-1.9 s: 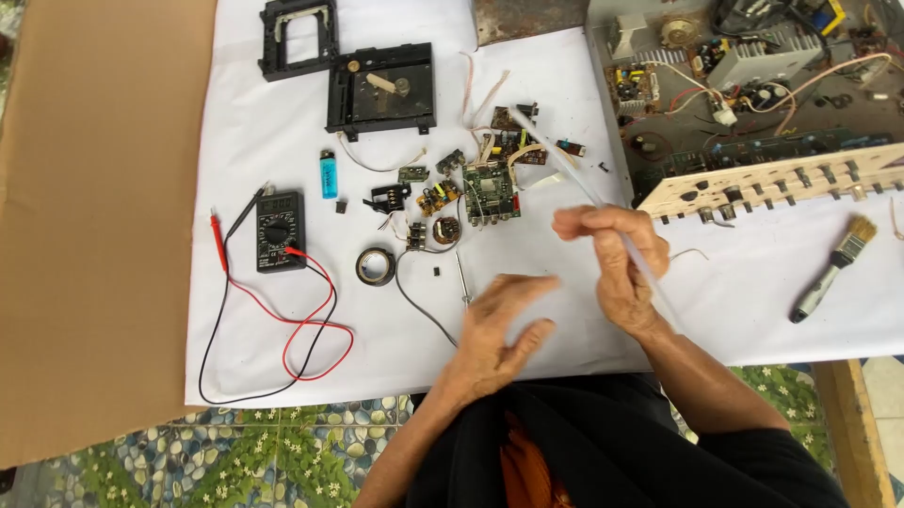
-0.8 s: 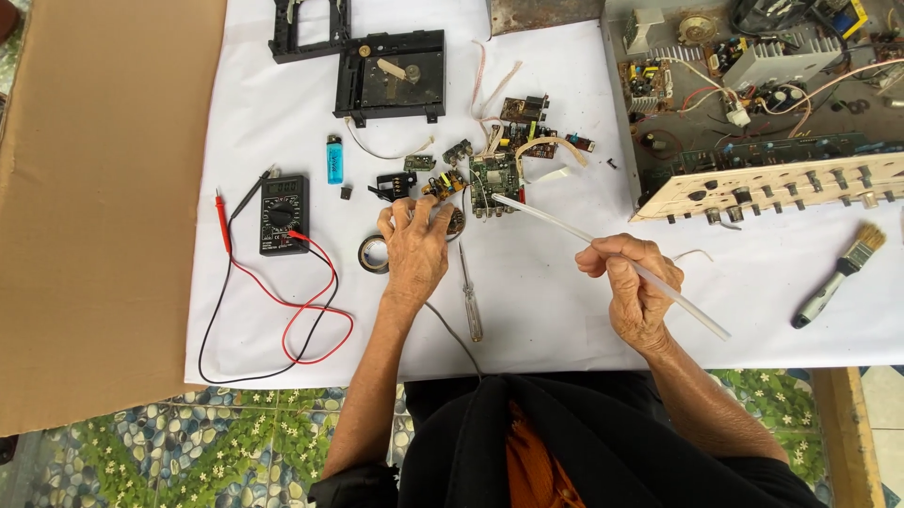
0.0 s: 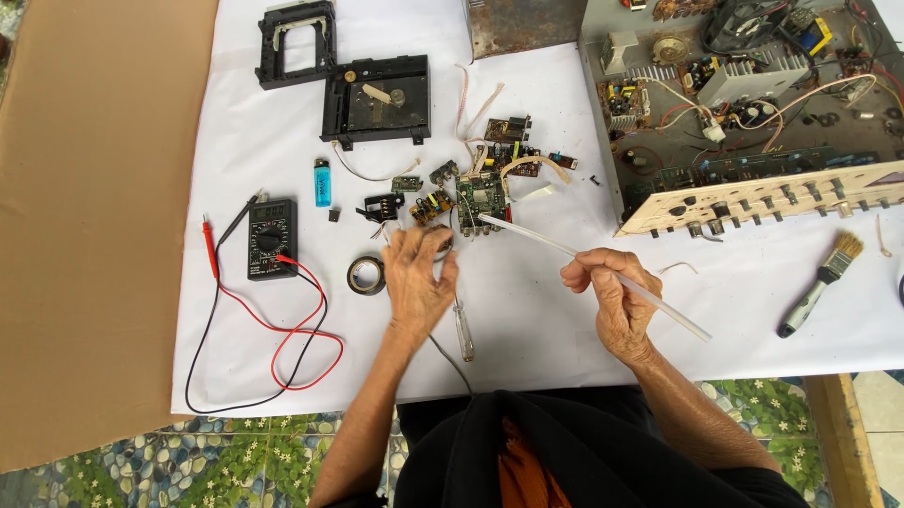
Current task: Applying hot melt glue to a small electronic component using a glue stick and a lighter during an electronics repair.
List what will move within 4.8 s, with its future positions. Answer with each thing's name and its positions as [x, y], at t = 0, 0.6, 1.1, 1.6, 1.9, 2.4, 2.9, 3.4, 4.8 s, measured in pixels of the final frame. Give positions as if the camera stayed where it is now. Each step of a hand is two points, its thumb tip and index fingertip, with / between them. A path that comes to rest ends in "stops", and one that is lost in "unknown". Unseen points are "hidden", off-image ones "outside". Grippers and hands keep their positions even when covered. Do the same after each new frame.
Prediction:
translucent hot melt glue stick: [599, 265] [614, 271] [647, 269] [662, 267] [616, 272] [618, 280] [631, 268] [640, 259] [675, 254]
small round circuit board: [444, 241] [444, 241] [444, 241] [444, 241] [444, 241] [444, 241] [431, 234] [455, 257] [463, 258]
left hand: [443, 254]/[449, 234] [469, 273]/[470, 269] [310, 268]/[322, 286] [162, 351]/[84, 341] [413, 271]/[413, 247] [430, 246]/[433, 226] [420, 250]/[424, 230] [459, 269]/[452, 238] [453, 271]/[443, 240]
right hand: [600, 267]/[577, 260] [627, 276]/[602, 267] [657, 268]/[635, 258] [659, 265]/[639, 250] [618, 272]/[599, 268] [616, 280]/[597, 275] [648, 268]/[622, 265] [674, 254]/[646, 257] [705, 248]/[672, 252]

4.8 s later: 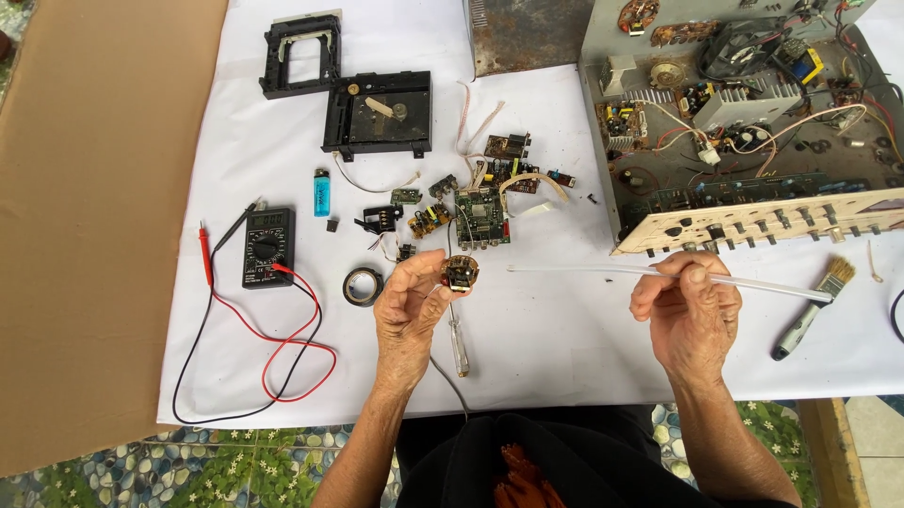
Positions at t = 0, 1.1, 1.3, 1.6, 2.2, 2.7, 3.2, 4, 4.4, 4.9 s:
translucent hot melt glue stick: [670, 275] [660, 272] [654, 271] [651, 268] [651, 270] [649, 271] [652, 272] [667, 282] [661, 294] [645, 292]
small round circuit board: [459, 274] [443, 307] [489, 316] [492, 299] [472, 284] [462, 285] [462, 288] [476, 296] [483, 283] [482, 278]
left hand: [449, 287]/[440, 255] [452, 324]/[435, 298] [497, 330]/[490, 307] [496, 313]/[491, 294] [478, 299]/[459, 276] [471, 297]/[460, 279] [467, 303]/[449, 279] [481, 307]/[481, 288] [483, 294]/[486, 279] [473, 281]/[484, 278]
right hand: [699, 271]/[667, 273] [681, 267]/[657, 270] [674, 266]/[650, 274] [670, 263]/[645, 274] [671, 265]/[648, 267] [671, 266]/[645, 268] [673, 268]/[650, 270] [689, 276]/[662, 278] [673, 289]/[648, 290] [652, 289]/[629, 288]

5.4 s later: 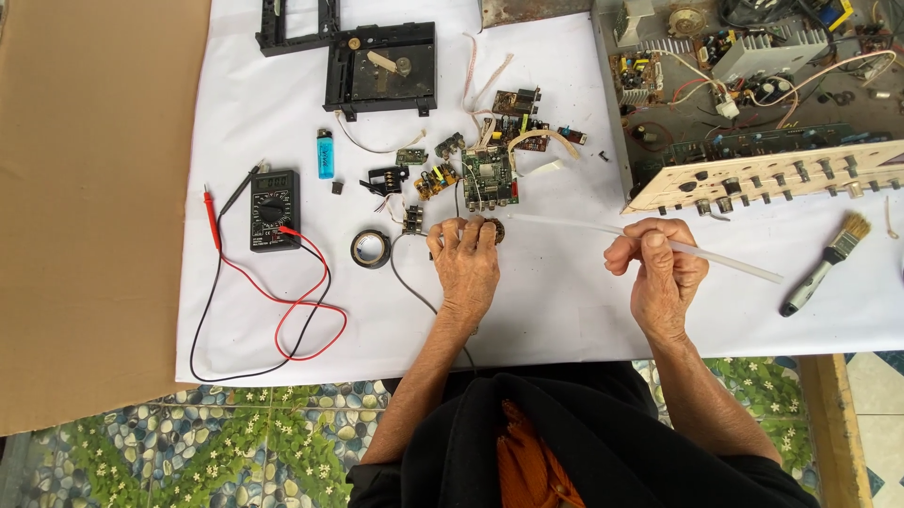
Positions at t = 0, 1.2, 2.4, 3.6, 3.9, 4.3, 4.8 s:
translucent hot melt glue stick: [647, 237] [637, 233] [636, 235] [639, 241] [640, 243] [639, 242] [673, 207]
small round circuit board: [492, 231] [487, 232] [487, 232] [487, 232] [490, 231] [488, 228] [490, 208]
left hand: [484, 231]/[491, 229] [425, 259]/[424, 254] [434, 254]/[438, 254] [491, 253]/[470, 241] [497, 245]/[471, 234] [488, 243]/[474, 225] [486, 223]/[481, 194]
right hand: [654, 233]/[630, 235] [645, 227]/[622, 231] [643, 230]/[621, 233] [642, 236]/[619, 237] [641, 239]/[619, 241] [640, 237]/[616, 239] [672, 198]/[644, 198]

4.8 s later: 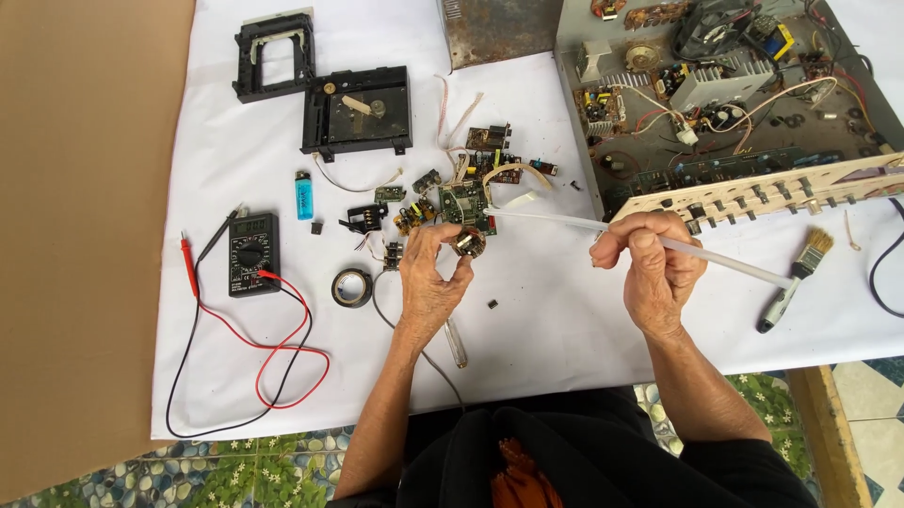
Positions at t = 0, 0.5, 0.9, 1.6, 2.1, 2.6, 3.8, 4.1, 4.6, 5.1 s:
translucent hot melt glue stick: [643, 237] [651, 222] [652, 220] [646, 231] [650, 240] [648, 245] [485, 235] [500, 237] [540, 241] [610, 279]
small round circuit board: [469, 243] [467, 249] [458, 256] [451, 267] [449, 275] [456, 276] [463, 270] [477, 267] stops
left hand: [467, 257]/[459, 230] [467, 262]/[455, 235] [454, 269]/[440, 241] [459, 282]/[441, 249] [455, 292]/[439, 261] [469, 289]/[450, 265] [477, 293]/[448, 269] [471, 279]/[459, 256] [477, 280]/[473, 254] [473, 283]/[468, 266]
right hand: [641, 229]/[615, 229] [673, 216]/[638, 222] [680, 215]/[646, 223] [680, 226]/[645, 234] [685, 233]/[650, 242] [683, 234]/[649, 244] [472, 270]/[477, 254] [484, 261]/[487, 246] [531, 252]/[527, 246] [594, 282]/[573, 275]

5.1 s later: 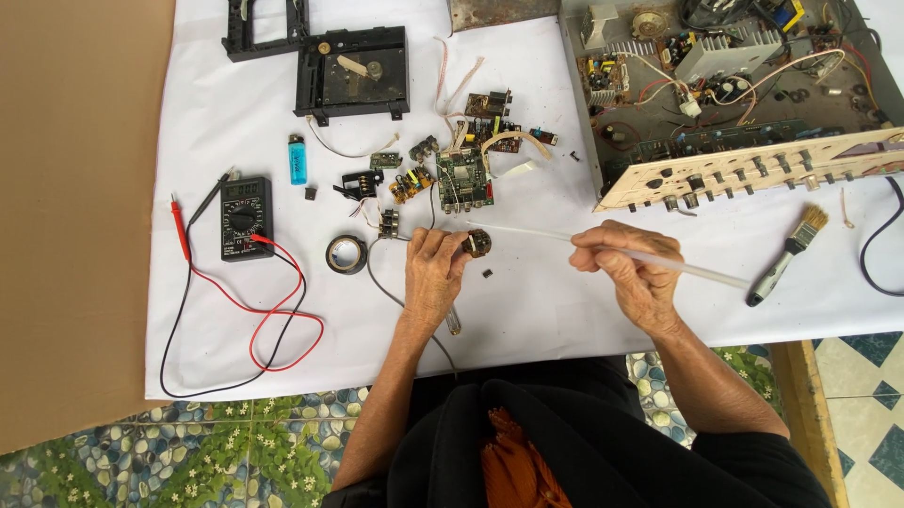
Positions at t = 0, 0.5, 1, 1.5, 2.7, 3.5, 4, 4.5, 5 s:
translucent hot melt glue stick: [610, 247] [562, 255] [546, 248] [541, 244] [517, 250] [520, 245] [522, 245] [589, 236] [650, 259]
left hand: [470, 253]/[466, 236] [458, 283]/[463, 281] [458, 286]/[459, 282] [451, 272]/[472, 246] [451, 272]/[475, 247] [448, 270]/[474, 247] [447, 269]/[475, 248] [434, 264]/[465, 238] [287, 146]/[262, 153]
right hand: [594, 249]/[573, 242] [543, 261]/[540, 255] [527, 253]/[521, 249] [526, 248]/[521, 247] [500, 256]/[495, 254] [499, 251]/[494, 249] [501, 251]/[495, 253] [544, 242]/[540, 246] [595, 254]/[583, 255]

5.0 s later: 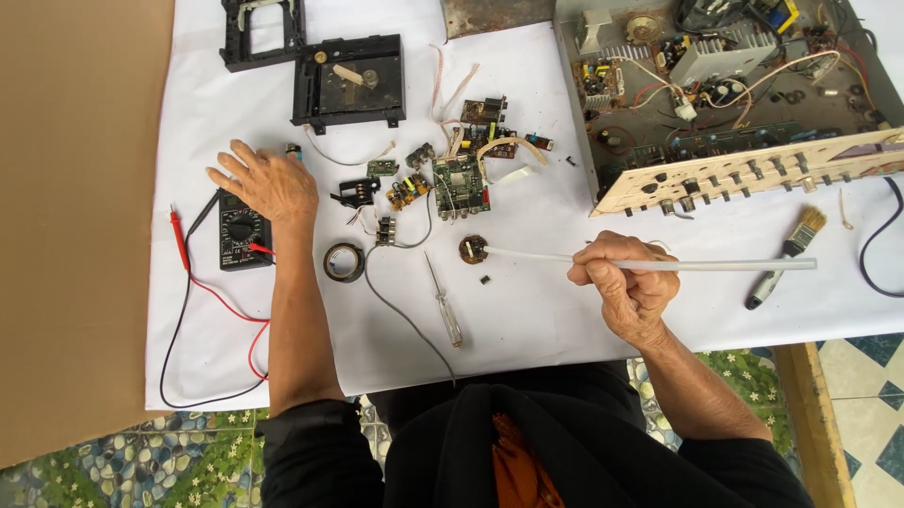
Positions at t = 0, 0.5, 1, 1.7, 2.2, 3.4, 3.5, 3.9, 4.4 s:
translucent hot melt glue stick: [650, 264] [655, 246] [637, 218] [648, 209] [636, 209] [632, 211] [635, 211] [638, 209] [595, 235]
blue lighter: [294, 154] [296, 153] [340, 152] [415, 251] [438, 264] [452, 261] [450, 256] [427, 255] [294, 197]
left hand: [288, 154]/[263, 162] [286, 167]/[280, 164] [359, 174]/[352, 154] [438, 247]/[452, 257] [467, 262]/[454, 255] [480, 263]/[464, 250] [498, 270]/[458, 239] [452, 268]/[436, 239] [314, 202]/[300, 189]
right hand: [594, 260]/[582, 261] [622, 245]/[600, 251] [626, 221]/[604, 227] [651, 209]/[622, 218] [633, 208]/[607, 216] [630, 210]/[603, 218] [631, 212]/[607, 218] [633, 207]/[607, 215] [541, 243]/[538, 246]

